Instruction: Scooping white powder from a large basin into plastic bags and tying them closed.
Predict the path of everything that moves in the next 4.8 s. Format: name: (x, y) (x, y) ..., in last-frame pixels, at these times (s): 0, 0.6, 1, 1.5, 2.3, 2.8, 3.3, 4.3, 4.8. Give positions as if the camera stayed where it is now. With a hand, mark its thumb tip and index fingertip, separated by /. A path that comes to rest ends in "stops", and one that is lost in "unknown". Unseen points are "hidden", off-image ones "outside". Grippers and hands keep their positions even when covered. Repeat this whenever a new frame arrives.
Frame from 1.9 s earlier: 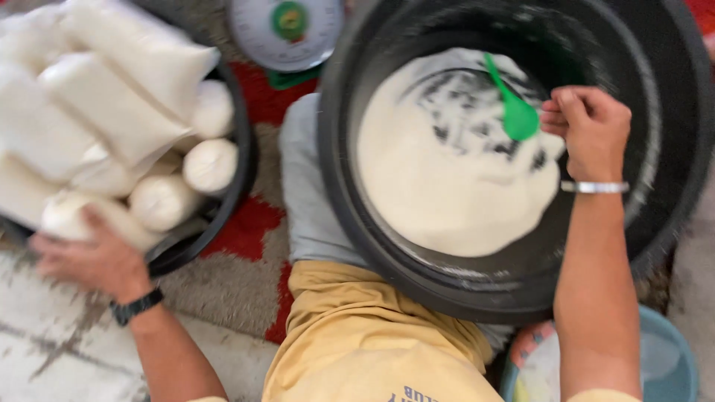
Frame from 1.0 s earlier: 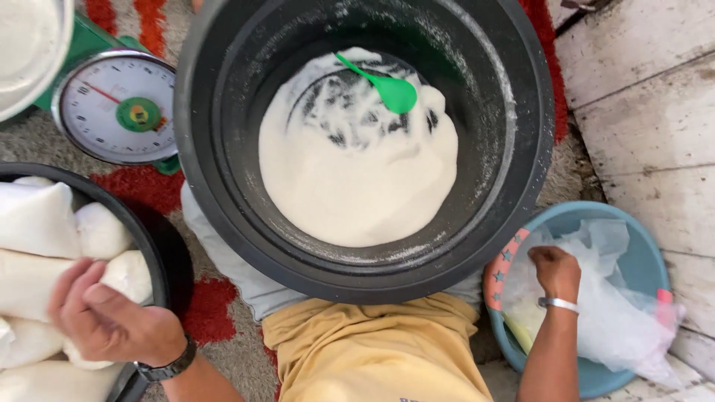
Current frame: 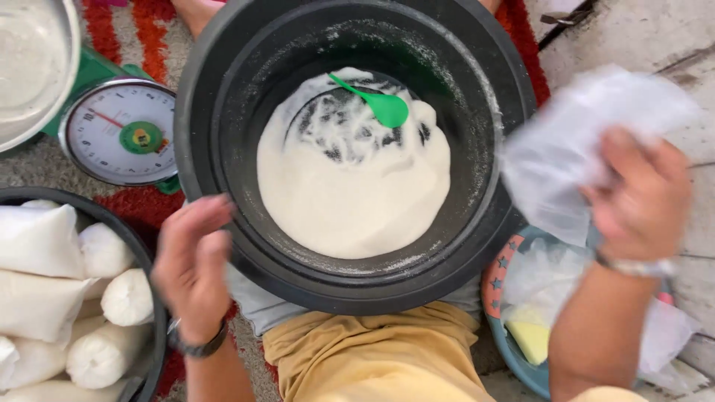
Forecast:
clear plastic bag: (587, 145) (367, 69) (314, 63) (345, 55) (347, 59) (346, 77) (342, 86) (337, 100) (321, 104)
left hand: (223, 235)/(220, 202) (316, 99)/(317, 96) (301, 71)/(293, 74) (301, 58)/(280, 36) (351, 105)/(348, 91) (348, 102)/(343, 93) (329, 103)/(337, 99) (330, 124)/(348, 108) (308, 123)/(321, 104)
right hand: (615, 143)/(614, 144) (432, 54)/(434, 56) (380, 76)/(382, 62) (400, 72)/(389, 61) (359, 85)/(358, 90) (355, 95)/(356, 99) (360, 110)/(358, 110) (364, 76)/(326, 94) (347, 111)/(347, 112)

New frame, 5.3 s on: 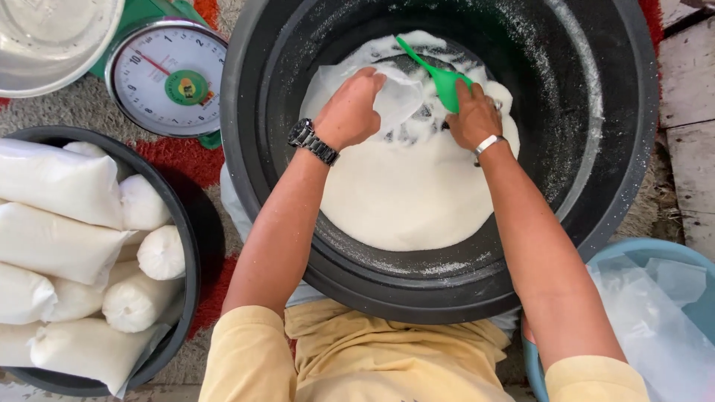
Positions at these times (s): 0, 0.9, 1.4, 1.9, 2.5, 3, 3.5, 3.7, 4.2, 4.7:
green plastic scoop: (440, 78) (404, 133) (425, 104) (371, 139) (412, 114) (441, 74) (432, 74) (427, 75) (424, 78) (417, 80)
clear plastic bag: (389, 98) (382, 94) (389, 80) (394, 78) (381, 80) (382, 79) (380, 85) stops
left hand: (361, 115)/(381, 83) (357, 110)/(372, 75) (362, 102)/(377, 65) (368, 97)/(381, 57) (359, 102)/(368, 60) (380, 108)/(387, 67) (376, 105)/(382, 63) (376, 104)/(380, 62) (373, 102)/(380, 64) (368, 104)/(378, 66)
right hand: (454, 114)/(459, 85) (423, 142)/(419, 125) (431, 102)/(432, 94) (385, 140)/(383, 127) (432, 107)/(430, 96) (469, 64)/(472, 56) (451, 68)/(460, 57) (447, 70)/(455, 59) (442, 73)/(450, 62) (437, 75)/(442, 63)

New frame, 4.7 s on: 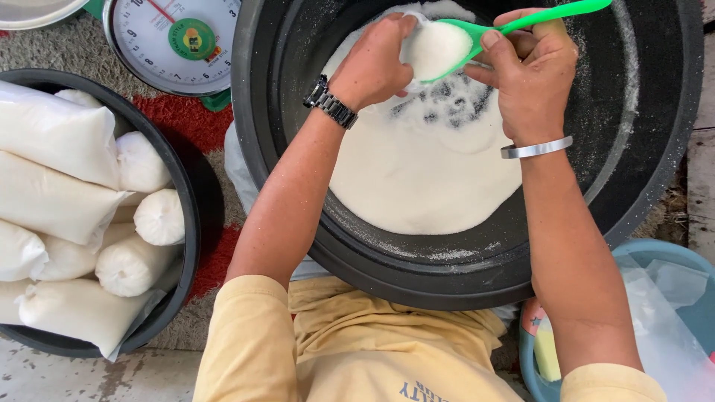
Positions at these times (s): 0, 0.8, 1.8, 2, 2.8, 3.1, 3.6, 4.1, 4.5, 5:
green plastic scoop: (483, 36) (476, 40) (471, 41) (468, 42) (512, 36) (476, 81) (407, 128) (415, 130) (479, 96) (540, 60)
clear plastic bag: (409, 47) (410, 47) (409, 48) (409, 48) (418, 53) (421, 58) (429, 59) (421, 45) (435, 58) (443, 62)
left hand: (399, 68)/(414, 25) (397, 72)/(414, 28) (396, 74)/(412, 29) (396, 73)/(412, 30) (387, 68)/(399, 42) (385, 67)/(407, 35) (393, 66)/(397, 57) (395, 61)/(407, 21) (399, 70)/(412, 34) (406, 78)/(422, 43)
right hand: (488, 38)/(498, 23) (481, 42)/(493, 27) (468, 48)/(481, 32) (466, 51)/(476, 33) (525, 38)/(534, 23) (484, 79)/(485, 67) (403, 141)/(402, 133) (422, 133)/(415, 126) (490, 94)/(483, 86) (558, 55)/(553, 45)

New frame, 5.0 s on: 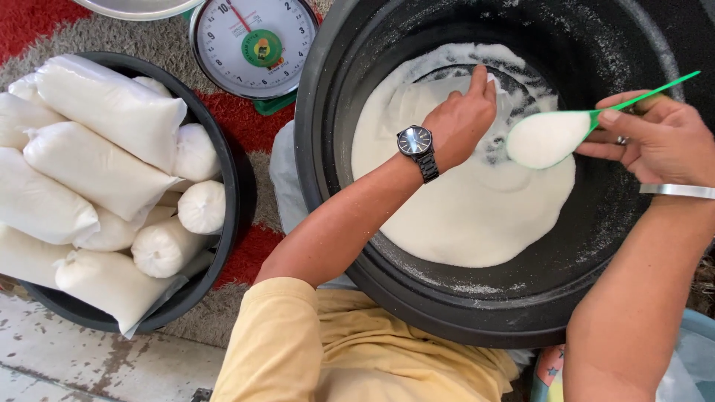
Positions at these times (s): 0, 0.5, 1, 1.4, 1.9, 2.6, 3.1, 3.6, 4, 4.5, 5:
green plastic scoop: (590, 117) (597, 90) (565, 85) (545, 86) (537, 89) (535, 89) (532, 89) (527, 90) (523, 90) stops
clear plastic bag: (496, 106) (475, 93) (473, 91) (469, 92) (467, 94) (469, 93) stops
left hand: (458, 115)/(479, 87) (445, 106)/(469, 69) (460, 107)/(481, 63) (456, 108)/(483, 68) (453, 103)/(477, 70) (457, 104)/(478, 72) (455, 104)/(478, 67) stops
right hand: (609, 115)/(604, 105) (615, 90)/(616, 79) (579, 86)/(585, 76) (563, 83)/(568, 76) (547, 86)/(556, 83) (543, 90)/(555, 84) (540, 92)/(553, 83) (534, 96)/(547, 84) (534, 96)/(546, 83) (527, 96)/(544, 86) (526, 97)/(540, 86)

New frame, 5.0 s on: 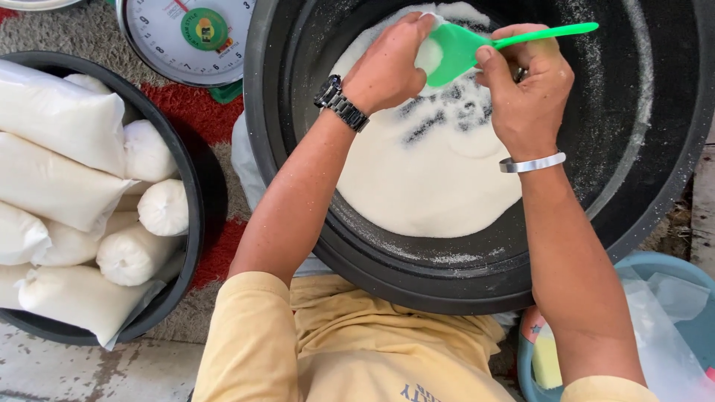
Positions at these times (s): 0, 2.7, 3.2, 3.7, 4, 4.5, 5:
green plastic scoop: (474, 47) (506, 70) (474, 64) (465, 64) (466, 64) stops
clear plastic bag: (426, 49) hidden hidden (431, 72) stops
right hand: (481, 53)/(494, 38) (526, 52)/(526, 41) (530, 37)/(541, 21) (506, 37)/(509, 34) (505, 37)/(508, 35) (502, 38)/(506, 37) (501, 39)/(503, 40)

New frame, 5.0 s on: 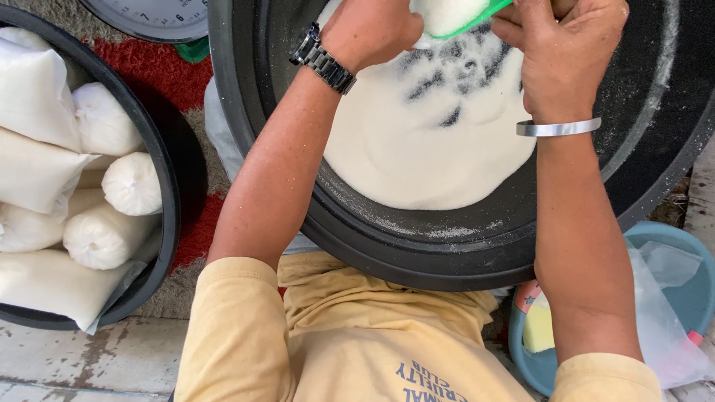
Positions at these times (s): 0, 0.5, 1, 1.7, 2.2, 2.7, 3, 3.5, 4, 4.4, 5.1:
green plastic scoop: (477, 11) (477, 10) (478, 9) (473, 5) (467, 5) outside (439, 70) (470, 24) (485, 40) (421, 77) (447, 73)
clear plastic bag: (425, 29) (425, 30) (425, 27) (422, 25) (423, 24) (425, 5) (434, 4) outside (447, 3) (457, 4) outside
left hand: (404, 21)/(395, 32) (404, 21)/(404, 19) (402, 26)/(407, 18) (403, 27)/(411, 11) (402, 26)/(409, 13) (391, 16)/(391, 12) (402, 24)/outside (413, 13)/outside (407, 9)/outside (414, 8)/(410, 4) (405, 7)/outside
right hand: outside outside outside outside outside outside (449, 74)/(430, 7) (478, 24)/outside (494, 33)/(506, 17) (424, 78)/(430, 62) (450, 78)/(450, 59)

